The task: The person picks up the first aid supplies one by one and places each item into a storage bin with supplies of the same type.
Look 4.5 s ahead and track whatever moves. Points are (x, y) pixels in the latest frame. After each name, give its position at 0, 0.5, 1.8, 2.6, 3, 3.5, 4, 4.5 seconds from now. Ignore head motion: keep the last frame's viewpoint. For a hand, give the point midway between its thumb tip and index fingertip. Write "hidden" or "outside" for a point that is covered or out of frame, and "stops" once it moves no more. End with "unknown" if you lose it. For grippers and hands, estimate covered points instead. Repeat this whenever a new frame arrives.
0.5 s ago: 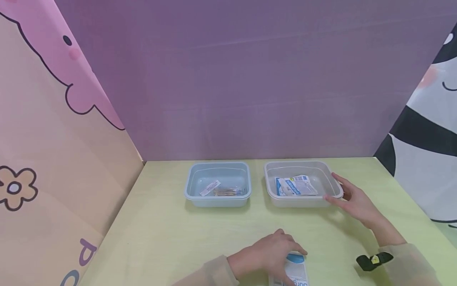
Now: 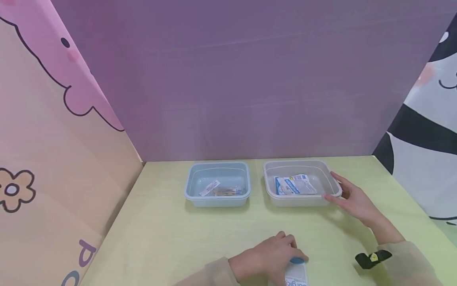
white and blue surgical packet: (289, 273) (291, 268) (302, 231) (301, 207) (299, 191) (296, 185) (295, 183) (296, 178)
left hand: (307, 270) (310, 267) (315, 228) (312, 204) (309, 191) (306, 185) (304, 181) (306, 175)

